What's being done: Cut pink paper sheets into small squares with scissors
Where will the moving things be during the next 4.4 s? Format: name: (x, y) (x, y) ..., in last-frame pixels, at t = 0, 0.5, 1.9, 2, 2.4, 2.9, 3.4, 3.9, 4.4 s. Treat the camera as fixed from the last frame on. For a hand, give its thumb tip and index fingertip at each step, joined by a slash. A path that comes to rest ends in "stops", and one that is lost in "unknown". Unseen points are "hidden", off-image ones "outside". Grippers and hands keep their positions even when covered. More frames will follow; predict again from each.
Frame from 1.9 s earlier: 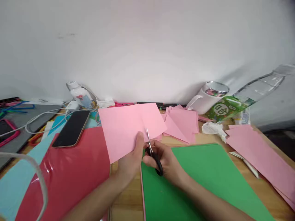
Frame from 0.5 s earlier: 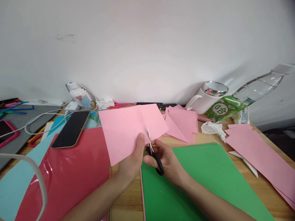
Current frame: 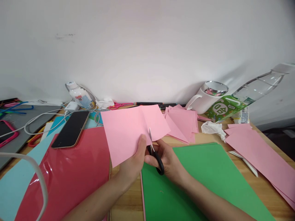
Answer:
black-handled scissors: (154, 152) (154, 152) (156, 151) (156, 151) (156, 151) (156, 151) (156, 151) (156, 151) (157, 160)
folded pink paper sheet: (131, 131) (131, 132) (132, 132) (133, 132) (133, 132) (132, 132) (133, 132) (133, 132) (105, 107)
left hand: (142, 135)/(136, 126) (143, 134)/(138, 128) (146, 136)/(141, 129) (145, 136)/(142, 129) (147, 136)/(142, 129) (147, 137)/(144, 131) (148, 138)/(144, 130) (149, 137)/(144, 127) (117, 117)/(117, 116)
right hand: (144, 164)/(150, 147) (143, 161)/(149, 148) (144, 160)/(149, 145) (145, 160)/(149, 145) (145, 159)/(148, 143) (144, 160)/(147, 141) (145, 159)/(150, 143) (147, 158)/(149, 140) (159, 184)/(144, 170)

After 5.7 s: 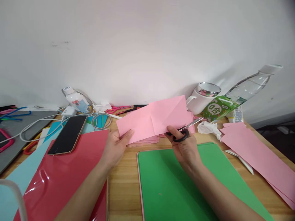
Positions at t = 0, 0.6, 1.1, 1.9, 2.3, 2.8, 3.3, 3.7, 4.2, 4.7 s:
black-handled scissors: (184, 130) (158, 139) (168, 133) (185, 125) (173, 130) (155, 149) (157, 146) stops
folded pink paper sheet: (150, 120) (117, 115) (133, 132) (142, 123) (128, 109) (135, 109) (143, 118) stops
left hand: (136, 131)/(138, 126) (121, 124)/(122, 120) (126, 138)/(130, 134) (129, 132)/(130, 128) (117, 122)/(116, 118) (124, 125)/(124, 123) (130, 131)/(131, 123) stops
right hand: (170, 127)/(175, 127) (152, 142)/(151, 140) (159, 136)/(155, 131) (170, 125)/(175, 119) (161, 133)/(163, 127) (148, 161)/(146, 153) (148, 155)/(146, 148) (148, 156)/(149, 147) (149, 155)/(148, 145) (149, 153)/(149, 144)

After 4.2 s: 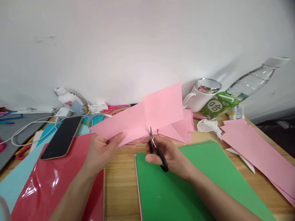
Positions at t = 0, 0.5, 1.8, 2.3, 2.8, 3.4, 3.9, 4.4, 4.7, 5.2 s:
left hand: (127, 135)/(129, 126) (126, 135)/(128, 126) (127, 136)/(129, 128) (127, 136)/(130, 131) (127, 134)/(129, 130) (128, 134)/(130, 132) (127, 134)/(130, 138) (128, 135)/(131, 135) (128, 136)/(130, 137) (128, 137)/(132, 139)

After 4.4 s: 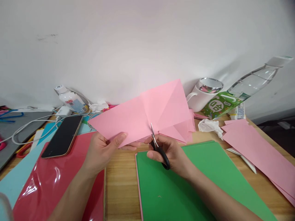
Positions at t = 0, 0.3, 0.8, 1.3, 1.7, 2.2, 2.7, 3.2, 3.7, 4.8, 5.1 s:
folded pink paper sheet: (139, 116) (139, 116) (140, 118) (133, 122) (133, 121) (132, 122) stops
left hand: (129, 134)/(132, 134) (128, 135)/(131, 136) (129, 136)/(132, 138) (127, 134)/(131, 136) (129, 135)/(132, 137) (130, 136)/(134, 137) (131, 136)/(134, 135) (130, 136)/(133, 135) (130, 136)/(133, 135) (132, 138)/(137, 138) (133, 138)/(137, 138)
right hand: (146, 155)/(147, 146) (146, 155)/(146, 146) (146, 156)/(146, 145) (146, 156)/(145, 146) (145, 155)/(146, 147) (146, 157)/(151, 147) (146, 155)/(153, 149) (146, 153)/(153, 149) (146, 153)/(147, 145) (147, 150)/(152, 144) (147, 150)/(151, 143)

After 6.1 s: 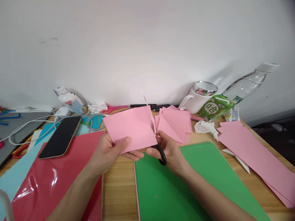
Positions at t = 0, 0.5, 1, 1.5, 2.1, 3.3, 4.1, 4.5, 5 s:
black-handled scissors: (158, 144) (157, 144) (157, 144) (157, 144) (157, 144) (169, 126) (177, 125) (154, 146) (152, 151)
folded pink paper sheet: (130, 129) (131, 128) (131, 128) (131, 128) (131, 128) (127, 141) (120, 127) stops
pink paper square with diagonal crease: hidden (161, 116) (161, 116) (160, 116) (157, 116) hidden (177, 122) (174, 126) (174, 126)
left hand: (134, 140)/(138, 143) (133, 140)/(136, 141) (133, 140)/(136, 141) (132, 138)/(136, 138) (132, 140)/(135, 142) (122, 139)/(125, 125) (120, 129)/(120, 124) (122, 130)/(123, 124) (122, 131)/(122, 125)
right hand: (146, 152)/(148, 138) (146, 150)/(145, 137) (146, 153)/(147, 140) (146, 152)/(145, 139) (145, 154)/(150, 143) (164, 128)/(163, 126) (166, 126)/(172, 121) (152, 153)/(147, 153) (151, 156)/(145, 160)

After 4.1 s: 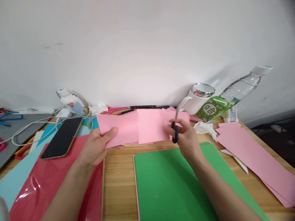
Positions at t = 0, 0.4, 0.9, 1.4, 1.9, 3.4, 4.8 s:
black-handled scissors: (175, 126) (153, 146) (151, 151) (151, 153) (152, 149) (158, 145) (164, 136)
folded pink paper sheet: (120, 128) (121, 128) (121, 128) (120, 128) (125, 131) (132, 134) (130, 133)
small pink paper square: hidden hidden hidden hidden hidden (158, 118) (153, 123)
left hand: (120, 130)/(120, 125) (122, 131)/(123, 125) (122, 132)/(122, 126) (122, 130)/(122, 128) (126, 132)/(127, 128) (135, 137)/(134, 135) (133, 135)/(132, 132)
right hand: (165, 127)/(171, 122) (151, 153)/(147, 153) (150, 156)/(145, 160) (151, 156)/(145, 160) (150, 154)/(146, 158) (152, 152)/(148, 150) (156, 139)/(156, 138)

